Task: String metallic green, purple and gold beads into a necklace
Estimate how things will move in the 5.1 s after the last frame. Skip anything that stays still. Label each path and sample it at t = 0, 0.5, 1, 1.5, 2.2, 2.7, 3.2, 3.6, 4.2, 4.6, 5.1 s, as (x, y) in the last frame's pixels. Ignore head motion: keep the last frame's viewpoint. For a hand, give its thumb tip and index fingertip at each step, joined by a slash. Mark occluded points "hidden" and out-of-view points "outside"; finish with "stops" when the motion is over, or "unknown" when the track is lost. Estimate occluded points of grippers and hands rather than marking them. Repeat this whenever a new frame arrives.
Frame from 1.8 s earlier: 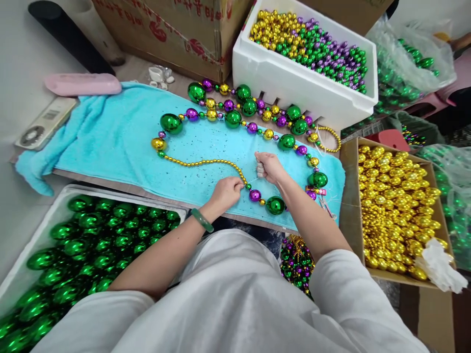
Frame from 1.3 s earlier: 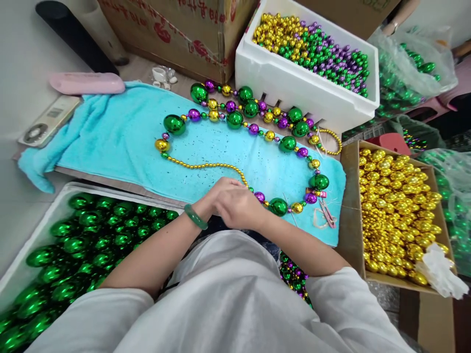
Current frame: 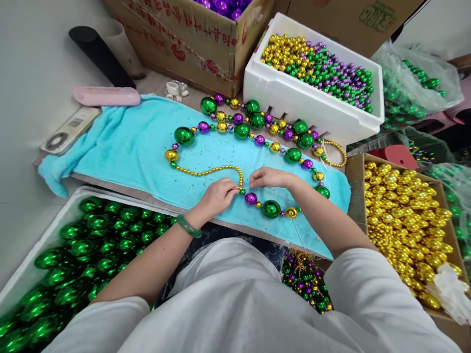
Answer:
left hand: (239, 191)/(238, 197) (236, 194)/(237, 199) (222, 193)/(223, 198) (236, 185)/(231, 192) (247, 184)/(249, 178) (247, 182)/(246, 182) (247, 181)/(246, 180) (246, 183)/(245, 182) (244, 182)/(250, 181) (236, 188)/(239, 191) (230, 189)/(232, 193)
right hand: (251, 190)/(253, 189) (249, 174)/(259, 176) (254, 171)/(263, 174) (259, 177)/(264, 181) (256, 181)/(255, 183) (249, 177)/(244, 175) (246, 183)/(248, 180) (245, 181)/(250, 180) (244, 185)/(242, 185) (255, 185)/(258, 185) (266, 179)/(269, 180)

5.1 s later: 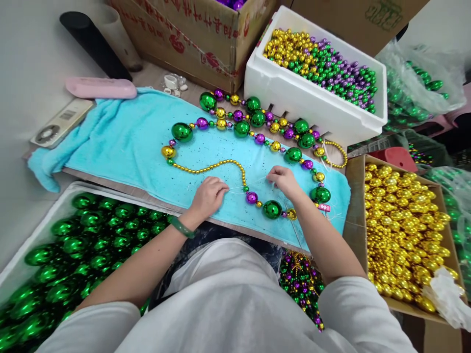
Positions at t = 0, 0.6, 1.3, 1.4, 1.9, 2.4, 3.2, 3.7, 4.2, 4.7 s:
left hand: (228, 188)/(230, 191) (237, 169)/(236, 170) (241, 184)/(240, 188) (241, 184)/(241, 189) (245, 181)/(246, 185) (251, 183)/(253, 187) (245, 180)/(252, 181) (245, 180)/(255, 176) (241, 182)/(243, 184) (243, 168)/(237, 172)
right hand: (265, 178)/(268, 179) (250, 171)/(256, 172) (247, 177)/(254, 177) (248, 178)/(255, 178) (254, 176)/(259, 178) (256, 175)/(254, 178) (252, 181)/(251, 180) (249, 181)/(250, 183) (267, 175)/(271, 175) (259, 169)/(265, 170)

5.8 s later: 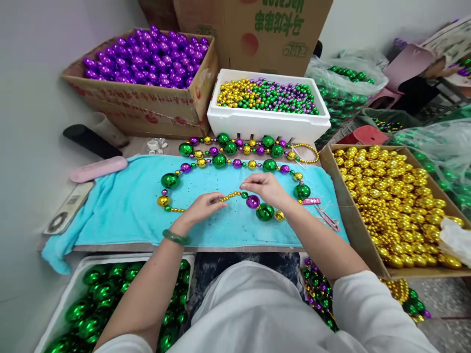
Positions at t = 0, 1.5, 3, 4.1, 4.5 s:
green, purple and gold bead necklace: (234, 186) (253, 196) (254, 193) stops
small scissors: (329, 220) hidden (296, 226) (281, 225) (307, 219)
left hand: (228, 202)/(227, 197) (263, 198)/(260, 196) (269, 197)/(263, 199) (272, 204)/(269, 207) (270, 199)/(269, 202)
right hand: (240, 186)/(243, 189) (270, 173)/(273, 179) (295, 218)/(286, 213) (271, 218)/(267, 211) (304, 216)/(303, 211)

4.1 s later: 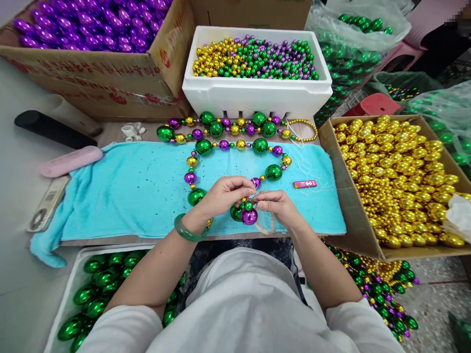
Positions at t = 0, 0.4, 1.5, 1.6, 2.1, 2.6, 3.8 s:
small scissors: (263, 216) (300, 204) (312, 207) stops
pink lighter: (305, 184) (305, 184) (271, 181) (259, 185) (247, 187) (246, 188) (260, 179)
left hand: (255, 192)/(254, 195) (253, 186)/(254, 189) (241, 196)/(247, 175) (238, 197)/(242, 176) (232, 194)/(233, 173) (232, 194)/(233, 173) (230, 198)/(232, 175)
right hand: (255, 206)/(252, 200) (297, 201)/(297, 195) (271, 176)/(262, 191) (260, 178)/(255, 195) (242, 183)/(246, 196) (239, 186)/(246, 198) (258, 174)/(253, 184)

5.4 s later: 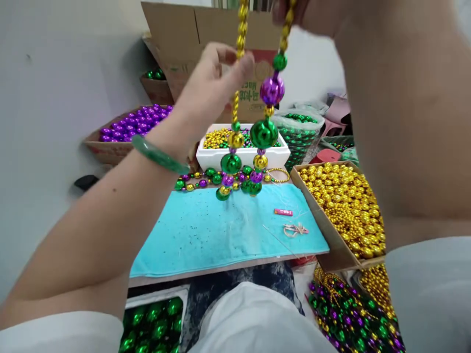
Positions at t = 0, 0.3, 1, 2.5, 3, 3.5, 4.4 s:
green, purple and gold bead necklace: (250, 132) (310, 111) (434, 234) (338, 157) (342, 144) (293, 203) (251, 215)
left hand: (255, 69)/(246, 64) (286, 153)/(280, 123) unknown

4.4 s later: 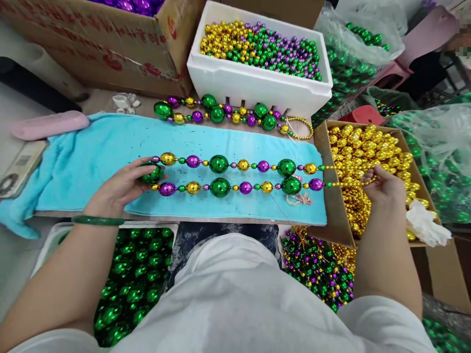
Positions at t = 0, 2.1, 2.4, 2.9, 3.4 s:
green, purple and gold bead necklace: (254, 176) (217, 184) (219, 185) (221, 182) (218, 180)
left hand: (155, 170)/(156, 159) (203, 152)/(196, 139) (281, 186)/(289, 175) (279, 176)/(285, 165) (274, 169)/(278, 157)
right hand: (373, 169)/(381, 168) (336, 180)/(339, 178) (343, 182)/(346, 180) (338, 188)/(340, 186) (334, 184)/(336, 183)

